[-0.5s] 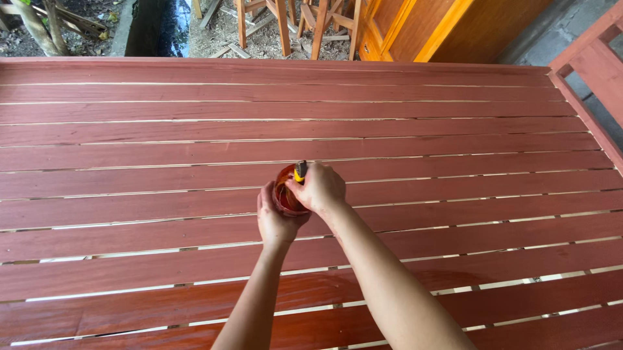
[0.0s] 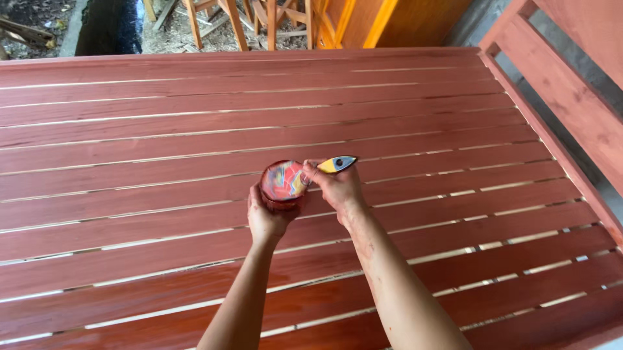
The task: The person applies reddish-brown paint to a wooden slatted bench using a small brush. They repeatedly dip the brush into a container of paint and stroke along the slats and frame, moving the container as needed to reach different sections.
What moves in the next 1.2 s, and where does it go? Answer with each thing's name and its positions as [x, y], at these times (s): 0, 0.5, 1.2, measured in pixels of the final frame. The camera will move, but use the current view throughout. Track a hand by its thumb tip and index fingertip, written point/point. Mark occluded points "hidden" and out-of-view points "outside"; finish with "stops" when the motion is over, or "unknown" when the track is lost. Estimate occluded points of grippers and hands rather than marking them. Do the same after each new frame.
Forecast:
red-stained paint cup: [283, 187] [290, 190] [304, 196]
yellow-handled paintbrush: [313, 171] [448, 227] [524, 234]
left hand: [299, 205]/[266, 181] [310, 208]/[270, 186] [389, 260]/[378, 230]
right hand: [307, 165]/[310, 165] [459, 218]/[446, 223] [521, 228]/[522, 225]

